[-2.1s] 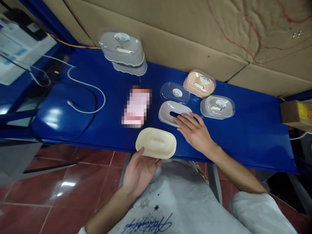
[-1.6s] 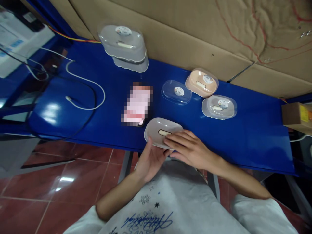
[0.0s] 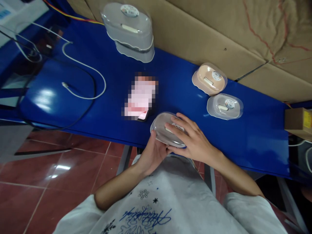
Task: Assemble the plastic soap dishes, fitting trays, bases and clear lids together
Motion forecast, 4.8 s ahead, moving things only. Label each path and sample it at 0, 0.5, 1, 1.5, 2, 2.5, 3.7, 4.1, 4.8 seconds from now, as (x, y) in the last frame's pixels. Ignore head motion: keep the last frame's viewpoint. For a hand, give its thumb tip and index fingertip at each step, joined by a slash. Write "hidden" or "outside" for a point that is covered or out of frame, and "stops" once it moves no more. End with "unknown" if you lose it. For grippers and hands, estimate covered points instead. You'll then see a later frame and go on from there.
grey slotted soap tray: (168, 131) (170, 131) (177, 101) (180, 101) stops
clear lid with sticker: (170, 129) (174, 130) (178, 98) (181, 99) stops
cream soap dish base: hidden hidden hidden hidden (205, 149) hidden (216, 147) (232, 142) (232, 142)
grey slotted soap tray: (224, 107) (224, 107) (224, 107) (221, 120) (197, 146) (195, 146) (219, 122) (234, 120) (234, 120)
clear lid with sticker: (227, 105) (227, 105) (227, 105) (225, 118) (220, 121) (232, 99) stops
peach slotted soap tray: (209, 81) (209, 81) (209, 81) (209, 81) (209, 81) (209, 81) (209, 81) (207, 76) (229, 68)
clear lid with sticker: (212, 77) (212, 77) (212, 77) (212, 77) (212, 77) (212, 77) (212, 77) (211, 72) (237, 68)
left hand: (154, 127)/(173, 123) (157, 128)/(176, 126) (171, 140)/(179, 131) (180, 150)/(188, 139) (181, 139)/(187, 134) (178, 137)/(187, 135) (196, 156)/(197, 136) (197, 158)/(201, 143) (204, 155)/(212, 149)
right hand: (169, 146)/(165, 124) (172, 148)/(169, 125) (181, 118)/(180, 91) (218, 131)/(227, 110) (213, 132)/(220, 113) (193, 167)/(190, 144) (213, 135)/(208, 124) (201, 93)/(208, 64) (219, 88)/(237, 58)

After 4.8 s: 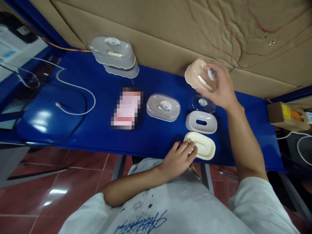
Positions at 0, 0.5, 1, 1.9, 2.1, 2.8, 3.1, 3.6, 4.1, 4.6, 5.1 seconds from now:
cream soap dish base: (200, 146) (200, 146) (200, 146) (200, 146) (200, 146) (200, 146) (200, 146) (200, 146) (194, 141) (183, 143) (189, 136)
grey slotted soap tray: (201, 122) (201, 122) (201, 122) (201, 122) (201, 122) (201, 122) (201, 122) (201, 122) (201, 122) (203, 117) (190, 136)
cream soap dish base: hidden hidden (193, 149) (200, 154) (196, 154) (224, 151) (226, 150) (230, 149) (237, 145) stops
peach slotted soap tray: (200, 76) (194, 143) (191, 150) (221, 137) (236, 127) (233, 125) stops
clear lid with sticker: (206, 75) (200, 140) (228, 108) stops
left hand: (193, 156)/(200, 149) (199, 162)/(187, 128) (189, 169)/(192, 140) (199, 175)/(189, 134) (194, 176)/(184, 135) (194, 172)/(204, 155) (181, 159)/(194, 153) (184, 160)/(196, 152) (163, 149)/(170, 140) (162, 137)/(179, 137) (170, 135)/(183, 132)
right hand: (195, 93)/(205, 67) (201, 166)/(197, 131) (224, 116)/(228, 104) (223, 152)/(226, 130) (231, 136)/(238, 121) (219, 164)/(221, 150) (222, 160)/(225, 147) (222, 159)/(226, 146) (192, 160)/(188, 153) (201, 129)/(199, 118) (188, 153)/(182, 147)

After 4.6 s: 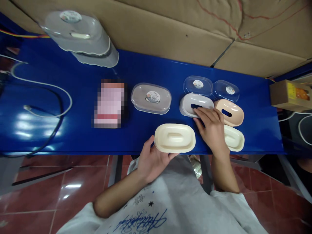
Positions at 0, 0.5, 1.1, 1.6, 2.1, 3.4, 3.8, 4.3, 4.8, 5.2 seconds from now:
cream soap dish base: (175, 138) (184, 129) (183, 132) (182, 134) hidden hidden hidden hidden hidden hidden
grey slotted soap tray: (196, 106) (180, 130) (180, 131) (181, 134) (177, 135) (175, 138) (185, 112) (182, 89) stops
clear lid with sticker: (198, 86) (198, 86) (199, 86) (196, 102) (180, 133) (178, 137) (188, 110) (183, 85) stops
cream soap dish base: (233, 138) (233, 138) (233, 138) (233, 138) (233, 138) (233, 138) (233, 138) (233, 138) (208, 134) (176, 138)
left hand: (152, 132)/(172, 130) (160, 130)/(176, 124) (163, 127)/(173, 118) (165, 128)/(175, 120) (165, 131)/(179, 126) (159, 133)/(176, 131) (158, 129)/(171, 120) (162, 133)/(171, 123) (163, 131)/(176, 125) (154, 125)/(174, 124)
right hand: (196, 119)/(193, 108) (182, 147)/(174, 141) (199, 103)/(196, 86) (189, 117)/(191, 94) (178, 150)/(173, 131) (176, 153)/(173, 139) (183, 125)/(187, 103) (201, 112)/(204, 96) (195, 142)/(190, 135) (208, 125)/(211, 111)

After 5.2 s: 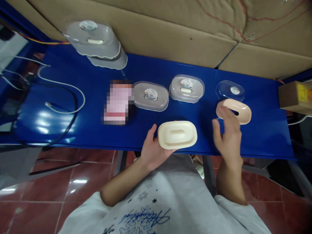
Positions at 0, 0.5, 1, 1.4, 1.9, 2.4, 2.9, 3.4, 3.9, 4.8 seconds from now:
cream soap dish base: (177, 135) (162, 134) (172, 134) (173, 134) hidden hidden hidden hidden hidden hidden
peach slotted soap tray: (235, 112) (180, 133) (174, 136) (175, 135) (170, 135) (173, 136) (175, 133) (178, 126) (174, 128) (171, 126)
clear lid with sticker: (231, 91) (231, 91) (229, 91) (210, 113) (176, 135) (179, 144) (177, 141) (178, 136) (175, 135) (172, 131)
left hand: (158, 123)/(177, 123) (159, 124)/(178, 126) (160, 128)/(170, 127) (160, 126)/(169, 126) (162, 133)/(174, 126) (172, 164)/(164, 129) (175, 152)/(168, 121) (178, 150)/(165, 117) (176, 152)/(167, 124) (173, 145)/(168, 123)
right hand: (210, 125)/(214, 111) (176, 149)/(170, 135) (208, 107)/(220, 90) (202, 120)/(210, 102) (169, 152)/(170, 131) (200, 142)/(191, 119) (179, 149)/(189, 122) (178, 145)/(196, 120) (178, 148)/(188, 120) (175, 144)/(183, 120)

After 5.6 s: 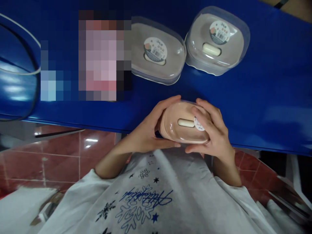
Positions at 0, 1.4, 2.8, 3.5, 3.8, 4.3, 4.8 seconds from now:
cream soap dish base: hidden hidden hidden (168, 127) (172, 128) (179, 130) (174, 126)
grey slotted soap tray: (156, 52) (156, 52) (180, 110) (168, 133) (170, 130) (225, 107) (254, 96)
clear lid with sticker: (156, 49) (156, 49) (181, 105) (172, 71) (179, 70) stops
peach slotted soap tray: (184, 122) (211, 115) (242, 43) stops
clear lid with sticker: (189, 123) (223, 109) (252, 32) stops
left hand: (182, 151)/(182, 98) (171, 134)/(159, 90) (169, 119)/(174, 87) (155, 138)/(157, 118) (165, 143)/(155, 104) (167, 140)/(173, 116) (173, 145)/(160, 105)
right hand: (182, 151)/(191, 110) (210, 127)/(236, 108) (196, 117)/(199, 84) (173, 98)/(170, 66) (173, 147)/(164, 121) (214, 118)/(215, 100) (176, 144)/(170, 128)

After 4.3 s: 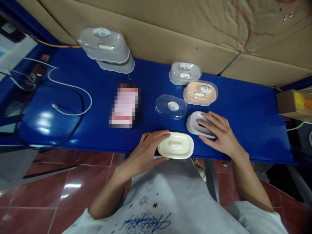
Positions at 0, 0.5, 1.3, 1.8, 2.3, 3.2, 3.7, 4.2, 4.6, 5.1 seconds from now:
cream soap dish base: (176, 146) (172, 140) (160, 136) (162, 137) (167, 137) (171, 134) (168, 133) (166, 134) (169, 136) (170, 133)
grey slotted soap tray: (202, 125) (211, 116) stops
clear lid with sticker: (171, 107) (171, 107) (171, 110) (171, 126) (170, 136) (174, 134) (174, 133) (170, 134) (172, 136) (172, 141)
left hand: (168, 156)/(170, 134) (172, 155)/(162, 126) (142, 135)/(154, 127) (145, 131)/(160, 126) (152, 131)/(169, 127) (154, 126)/(172, 122) (149, 125)/(170, 121) (157, 130)/(167, 122) (157, 130)/(171, 125) (160, 150)/(164, 128)
right hand: (200, 134)/(197, 121) (175, 157)/(169, 142) (169, 121)/(170, 104) (171, 138)/(169, 116) (171, 154)/(169, 128) (175, 155)/(177, 128) (177, 155)/(177, 128) (171, 155)/(171, 130) (175, 160)/(176, 134) (180, 150)/(192, 117)

